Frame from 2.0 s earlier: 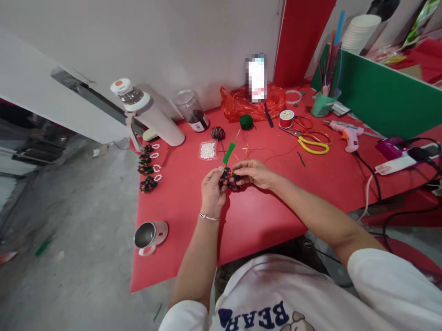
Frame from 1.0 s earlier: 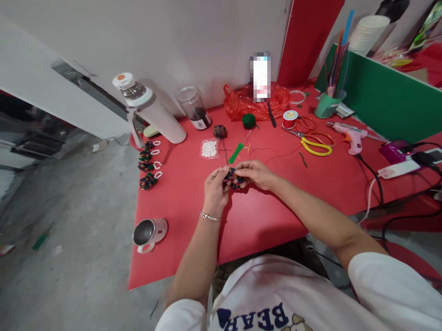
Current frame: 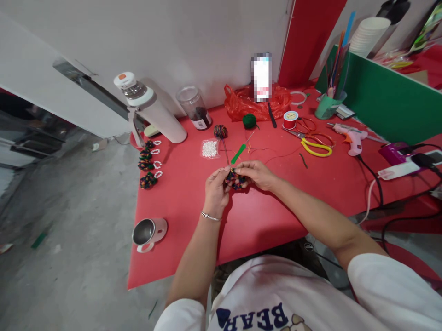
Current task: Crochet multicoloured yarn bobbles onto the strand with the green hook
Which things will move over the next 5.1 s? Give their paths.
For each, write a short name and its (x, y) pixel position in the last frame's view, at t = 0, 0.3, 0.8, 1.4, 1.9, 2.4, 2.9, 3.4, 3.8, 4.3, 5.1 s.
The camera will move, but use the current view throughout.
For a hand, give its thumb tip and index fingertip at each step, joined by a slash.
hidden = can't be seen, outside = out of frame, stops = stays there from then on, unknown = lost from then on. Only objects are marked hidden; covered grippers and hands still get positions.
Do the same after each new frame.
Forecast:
green crochet hook: (238, 154) (240, 155) (252, 161) (250, 175) (251, 165) (256, 167) (260, 164) (247, 183) (252, 175) (250, 172) (248, 178)
multicoloured crocheted bobble strand: (237, 180) (237, 180) (241, 182) (235, 180) (235, 184) (235, 188) (233, 189) (230, 181) (229, 186) (234, 187) (230, 183)
left hand: (231, 167)/(228, 174) (232, 167)/(229, 174) (239, 170)/(236, 172) (235, 172)/(226, 158) (237, 179)/(234, 168) (239, 181)/(238, 174) (237, 179)/(236, 173) (226, 170)/(224, 165) (227, 177)/(228, 170) (230, 177)/(230, 168) (229, 169)/(223, 159)
right hand: (233, 170)/(234, 173) (233, 170)/(234, 174) (239, 168)/(238, 168) (234, 174)/(229, 170) (243, 163)/(238, 168) (247, 166)/(246, 173) (246, 168)/(244, 174) (234, 182)/(225, 175) (237, 177)/(232, 178) (237, 177)/(230, 173) (233, 179)/(226, 171)

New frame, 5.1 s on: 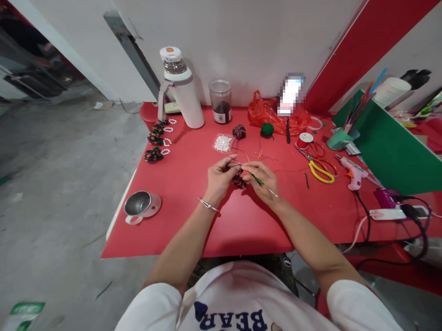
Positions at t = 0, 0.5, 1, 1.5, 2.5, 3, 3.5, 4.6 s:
green crochet hook: (258, 181) (264, 178) (267, 179) (272, 177) (262, 181) (271, 175) (264, 176) (269, 171)
left hand: (244, 167)/(238, 156) (241, 168)/(239, 161) (237, 169)/(237, 161) (234, 172)/(238, 164) (240, 172)/(242, 162) (236, 173)/(240, 165) (249, 174)/(244, 162) (242, 167)/(240, 164)
right hand: (245, 178)/(239, 169) (250, 179)/(245, 170) (251, 182)/(246, 172) (255, 183)/(249, 175) (248, 182)/(243, 172) (256, 181)/(250, 174) (252, 176)/(244, 170) (257, 171)/(250, 172)

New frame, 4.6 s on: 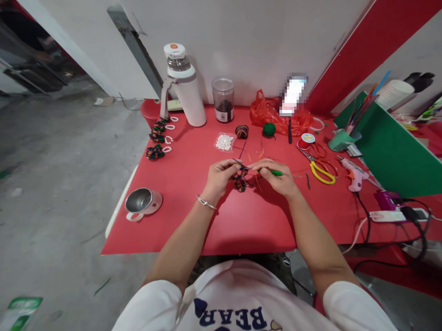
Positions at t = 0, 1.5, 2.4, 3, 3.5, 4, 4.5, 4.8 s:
green crochet hook: (271, 171) (272, 171) (268, 179) (266, 182) (263, 173) (266, 172) (264, 176) (267, 173)
left hand: (244, 166)/(242, 163) (241, 176)/(245, 169) (241, 168)/(241, 161) (242, 170)/(241, 166) (248, 170)/(244, 153) unknown
right hand: (259, 170)/(252, 171) (260, 167)/(254, 172) (255, 175)/(247, 175) (252, 177)/(244, 173) (251, 167)/(246, 165) (252, 167)/(249, 168) stops

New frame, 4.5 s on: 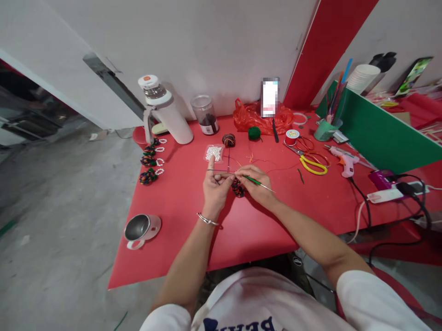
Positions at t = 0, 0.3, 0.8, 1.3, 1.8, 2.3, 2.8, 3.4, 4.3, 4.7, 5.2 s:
green crochet hook: (252, 180) (254, 176) (258, 172) (260, 173) (260, 174) (250, 193) (260, 179) (257, 175) (257, 179) (250, 194) (258, 181)
multicoloured crocheted bobble strand: (238, 188) (237, 185) (240, 190) (238, 192) (236, 190) (230, 181) (231, 195) (231, 185) (235, 190) (233, 189) (234, 192)
left hand: (238, 175)/(213, 155) (238, 177)/(221, 157) (238, 184)/(227, 160) (237, 185)/(233, 164) (235, 181)/(230, 163) (230, 177)/(227, 160) (233, 188)/(233, 168) (232, 178)/(227, 160) (232, 177)/(227, 160) (234, 177)/(226, 159) (235, 183)/(232, 163)
right hand: (239, 176)/(235, 175) (241, 175)/(238, 171) (247, 176)/(242, 175) (251, 175)/(246, 178) (246, 177)/(241, 178) (237, 190)/(230, 187) (244, 183)/(241, 185) (241, 177)/(237, 175) (241, 182)/(236, 178) (237, 186)/(230, 181) (243, 187)/(236, 182)

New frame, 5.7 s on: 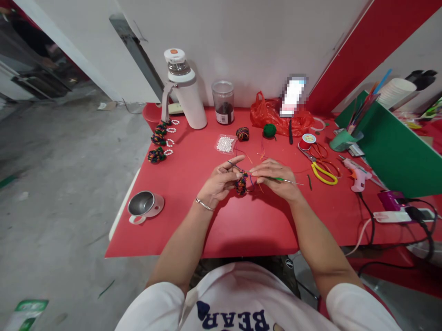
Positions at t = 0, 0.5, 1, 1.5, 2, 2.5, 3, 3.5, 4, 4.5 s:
green crochet hook: (276, 179) (279, 179) (270, 177) (263, 188) (270, 170) (273, 171) (271, 170) (269, 170) (272, 169) (274, 171)
left hand: (242, 175)/(244, 159) (240, 182)/(248, 166) (250, 178)/(248, 165) (250, 173)/(246, 159) (248, 174)/(248, 165) (245, 176)/(249, 168) (249, 176)/(249, 166) (250, 177)/(249, 165) (249, 175)/(249, 167) (249, 178)/(249, 170)
right hand: (256, 182)/(251, 177) (259, 186)/(256, 182) (255, 179)/(249, 175) (249, 180)/(245, 175) (262, 167)/(256, 168) (264, 169)/(258, 172) (265, 165)/(259, 168) (265, 165)/(259, 167) (266, 164)/(260, 168) (266, 168)/(260, 174)

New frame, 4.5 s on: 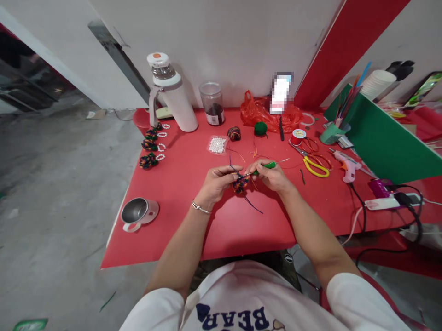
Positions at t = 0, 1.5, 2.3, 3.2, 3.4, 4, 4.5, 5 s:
green crochet hook: (264, 168) (259, 169) (258, 182) (266, 172) (266, 172) (259, 170) (254, 186) (263, 174)
left hand: (241, 177)/(241, 168) (240, 176)/(240, 168) (240, 174)/(240, 165) (235, 176)/(237, 169) (235, 177)/(238, 169) (239, 173)/(238, 162) (239, 170)/(237, 158) (234, 174)/(236, 162)
right hand: (256, 166)/(252, 172) (255, 166)/(247, 170) (241, 180)/(235, 174) (250, 176)/(244, 174) (250, 175)/(245, 174) (249, 167)/(244, 169) (240, 181)/(236, 173) (246, 179)/(242, 171)

